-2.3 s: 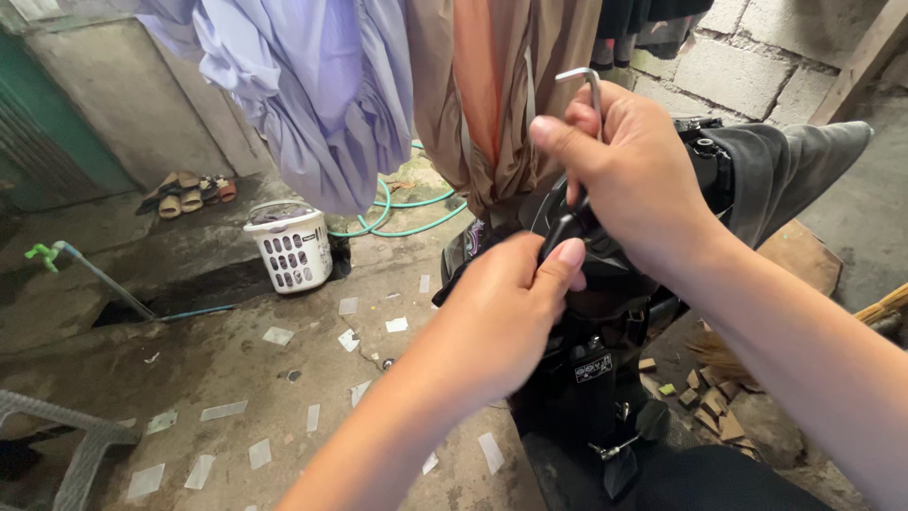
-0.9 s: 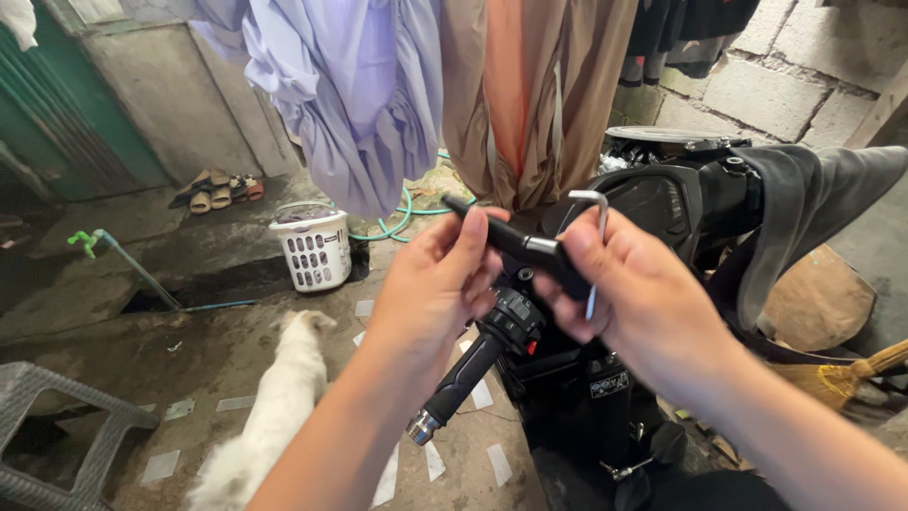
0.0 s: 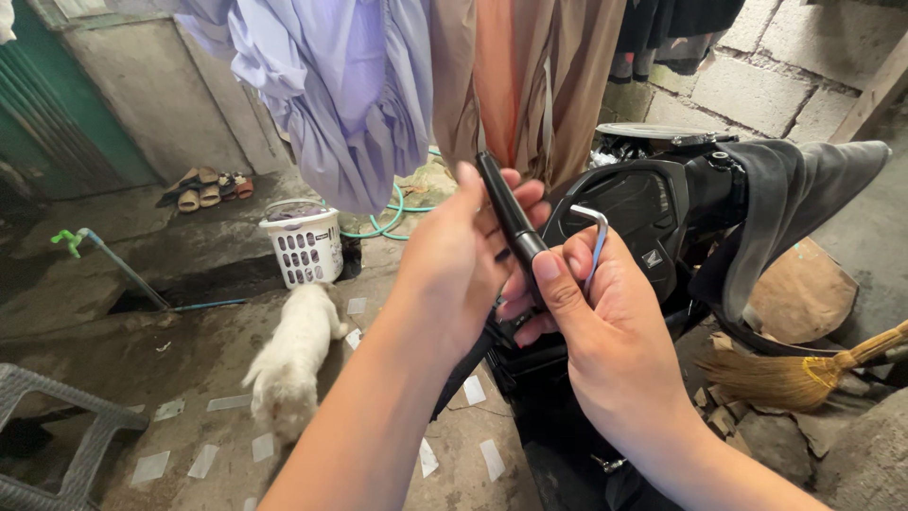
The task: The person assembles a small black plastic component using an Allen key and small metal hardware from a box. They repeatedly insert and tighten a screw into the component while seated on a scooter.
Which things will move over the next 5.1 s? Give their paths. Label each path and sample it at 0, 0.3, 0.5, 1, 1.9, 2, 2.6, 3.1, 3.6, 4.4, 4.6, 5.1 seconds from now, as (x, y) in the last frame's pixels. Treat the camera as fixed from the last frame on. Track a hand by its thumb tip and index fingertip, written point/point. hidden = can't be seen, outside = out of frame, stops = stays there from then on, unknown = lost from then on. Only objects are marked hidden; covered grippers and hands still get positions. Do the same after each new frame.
black mirror stem: (514, 224) (461, 265) (466, 278) (489, 289) (493, 298) (495, 296) (500, 274) (507, 272) (491, 273) (753, 417) outside outside
silver Allen key: (597, 244) (598, 228) (663, 238) (587, 233) (548, 232) (549, 231) (555, 224) (576, 236) (562, 231) outside outside hidden
left hand: (461, 164)/(511, 179) (455, 247)/(456, 251) (468, 260)/(459, 269) (486, 279)/(467, 292) (459, 264)/(502, 284) (454, 274)/(484, 292) (510, 276)/(509, 268) (508, 277)/(504, 270) (491, 228)/(511, 256) (770, 402)/(740, 446) outside outside
right hand: (554, 263)/(572, 278) (578, 237)/(570, 264) (631, 240)/(637, 263) (555, 294)/(588, 266) (537, 288)/(562, 257) (539, 287)/(564, 256) (538, 279)/(568, 249) (545, 282)/(579, 260) (536, 275)/(572, 257) outside outside outside

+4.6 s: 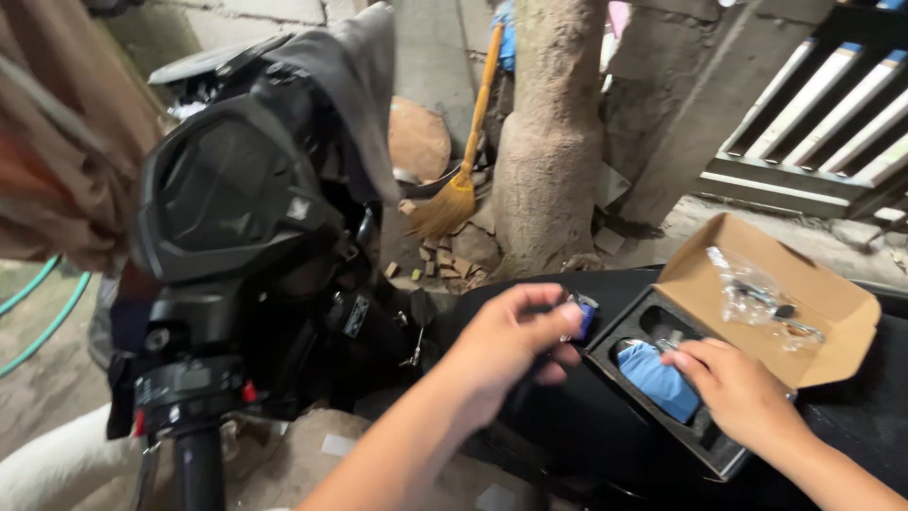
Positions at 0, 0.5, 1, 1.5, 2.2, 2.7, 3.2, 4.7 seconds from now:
black mirror stem: (539, 362) (687, 365) (679, 381) (693, 373) (803, 327) (791, 368) (788, 407) (807, 388)
thick silver bolt: hidden hidden hidden (775, 283) (827, 272) hidden hidden (832, 350)
left hand: (571, 313)/(570, 308) (697, 310)/(715, 334) (676, 332)/(686, 346) (710, 339)/(693, 327) (819, 284)/(809, 265) (812, 319)/(794, 306) (804, 349)/(800, 351) (820, 350)/(814, 354)
right hand: (676, 356)/(666, 357) (714, 328)/(700, 315) (754, 301)/(762, 297) (784, 289)/(786, 283) (850, 284)/(851, 283) (831, 317)/(834, 322) (810, 344)/(816, 367) (835, 343)/(795, 338)

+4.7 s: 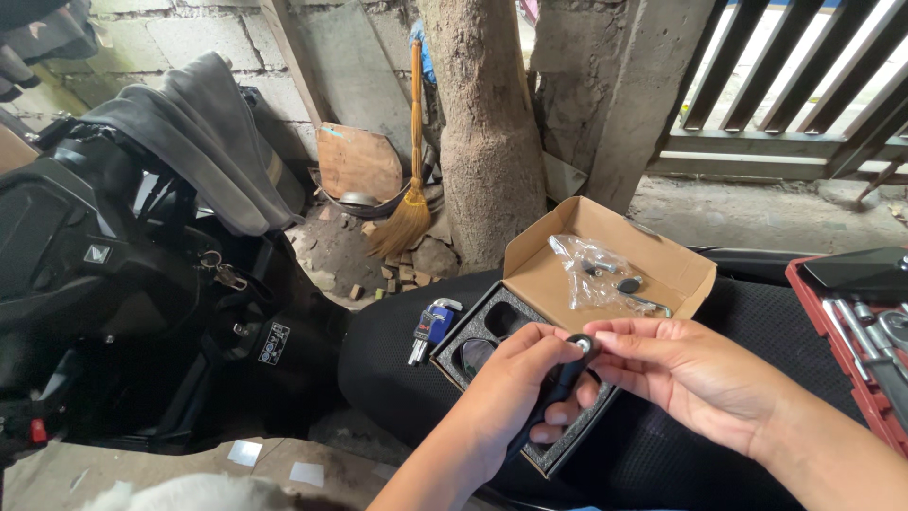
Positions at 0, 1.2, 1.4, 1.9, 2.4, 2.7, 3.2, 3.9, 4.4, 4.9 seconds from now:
black mirror stem: (558, 386) (526, 379) (527, 380) (532, 381) (528, 379) (538, 378) (549, 381) (548, 391) (545, 389) (557, 352)
thick silver bolt: (582, 345) (546, 337) (548, 337) (551, 340) (546, 339) (556, 337) (563, 347) (563, 354) (562, 355) (565, 363)
left hand: (567, 346)/(571, 350) (518, 324)/(558, 340) (517, 319)/(556, 336) (524, 327)/(549, 333) (519, 332)/(544, 333) (537, 327)/(551, 337) (540, 340)/(562, 344) (544, 341)/(567, 355) (548, 341)/(555, 346) (569, 365)/(551, 325)
right hand: (613, 335)/(589, 333) (597, 278)/(602, 274) (594, 278)/(600, 274) (599, 289)/(598, 280) (630, 270)/(625, 272) (651, 292)/(640, 294) (602, 329)/(584, 339) (596, 332)/(581, 337) (585, 347)/(565, 359) (564, 341)/(557, 350)

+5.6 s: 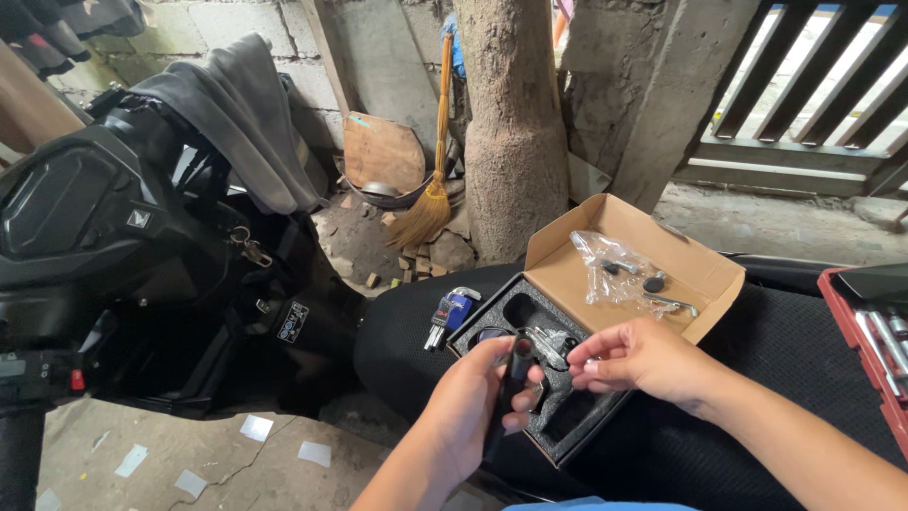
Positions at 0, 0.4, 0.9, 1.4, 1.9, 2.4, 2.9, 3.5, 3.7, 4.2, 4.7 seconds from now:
black mirror stem: (509, 389) (528, 384) (520, 402) (526, 404) (541, 375) (596, 377) (565, 374) (495, 375) (486, 369) (501, 326) (532, 250)
silver Allen key: (545, 345) (545, 345) (545, 345) (545, 345) (545, 345) (545, 345) (545, 345) (545, 345) (545, 345) (562, 306) (592, 239)
thick silver bolt: (589, 365) (574, 340) (609, 341) (644, 332) (679, 324) (660, 313) (629, 359) hidden hidden hidden (609, 306)
left hand: (509, 339)/(526, 358) (528, 337)/(548, 354) (521, 357)/(538, 375) (526, 359)/(541, 377) (557, 351)/(557, 351) (607, 346)/(639, 317) (577, 379)/(571, 394) (505, 385)/(498, 393) (500, 379)/(493, 378) (493, 336)/(513, 331) (547, 268)/(566, 263)
right hand: (588, 362)/(575, 360) (589, 342)/(574, 331) (607, 321)/(594, 323) (628, 275)/(621, 264) (673, 304)/(669, 296) (641, 276)/(618, 304) (605, 329)/(589, 348) (603, 296)/(595, 277) (559, 318)/(571, 324) (553, 323)/(564, 331) (627, 277)/(620, 291)

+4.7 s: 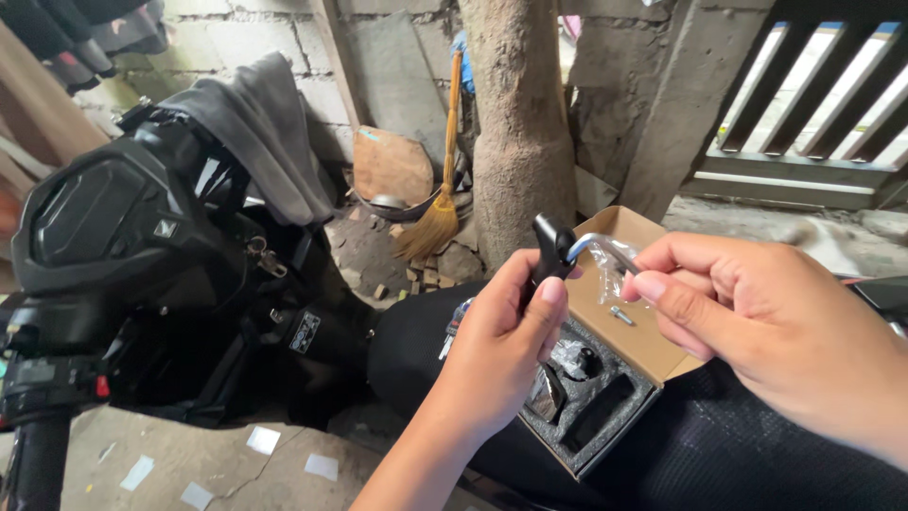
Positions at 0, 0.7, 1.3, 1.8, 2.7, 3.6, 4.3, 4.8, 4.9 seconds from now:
black mirror stem: (548, 263) (572, 266) (565, 279) (524, 347) hidden (579, 312) stops
silver Allen key: (607, 251) (632, 292) (606, 302) (619, 379) (678, 279) (680, 285) (728, 260) outside outside
left hand: (565, 279)/(582, 275) (578, 290)/(559, 262) (580, 296)/(546, 305) (535, 357)/(531, 372) (567, 329)/(552, 328) (621, 299)/(622, 296) (638, 287)/(635, 292) (758, 175)/(750, 190) (760, 160)/(748, 175)
right hand: (643, 288)/(636, 302) (624, 305)/(617, 325) (610, 323)/(590, 343) (603, 352)/(594, 380) (684, 322)/(689, 304) (690, 328)/(694, 308) (708, 300)/(735, 290) (823, 189)/(904, 184) (817, 177)/(903, 173)

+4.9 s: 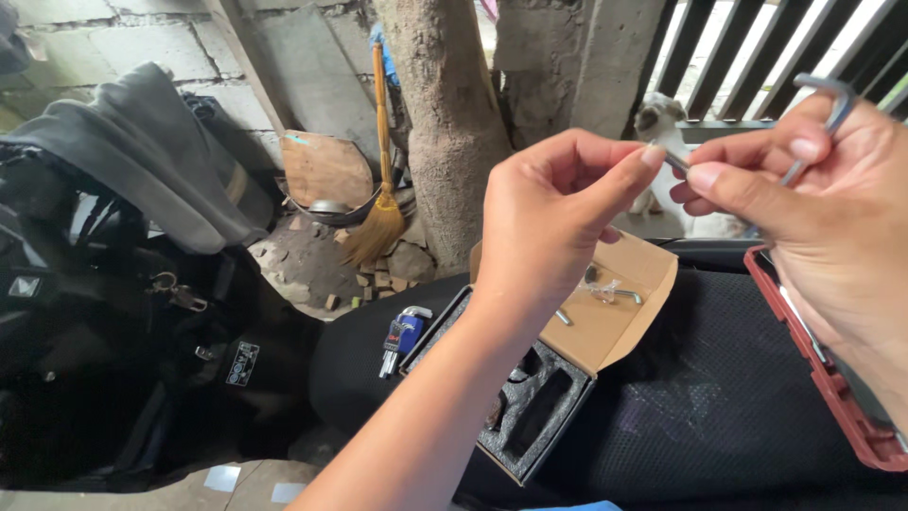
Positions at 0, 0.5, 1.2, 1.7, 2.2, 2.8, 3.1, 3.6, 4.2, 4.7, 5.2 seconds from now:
black mirror stem: (508, 317) (508, 317) hidden hidden hidden (491, 314) (504, 307) (505, 274) (519, 259) (453, 263) (482, 301)
silver Allen key: (820, 135) (817, 130) (782, 188) (743, 215) (626, 250) (627, 248) hidden hidden hidden hidden hidden
thin silver screw: (675, 162) (643, 182) (641, 205) (649, 267) hidden hidden hidden (547, 246) hidden hidden (494, 279)
left hand: (650, 156)/(644, 170) (651, 205)/(644, 179) (671, 216)/(665, 194) (572, 267)/(562, 258) (559, 267)/(564, 257) (500, 332)/(476, 320) (519, 319)/(502, 311) (535, 292)/(529, 291) (540, 285)/(508, 255) (462, 247)/(470, 313) (447, 251)/(491, 334)
right hand: (709, 167)/(784, 159) (697, 176)/(779, 161) (702, 196)/(768, 191) (683, 250)/(729, 241) (628, 298)/(636, 276) (619, 276)/(634, 268) (607, 258)/(616, 278) (571, 233)/(566, 261) (557, 238)/(576, 261) (481, 266)/(497, 283) (489, 271)/(509, 277)

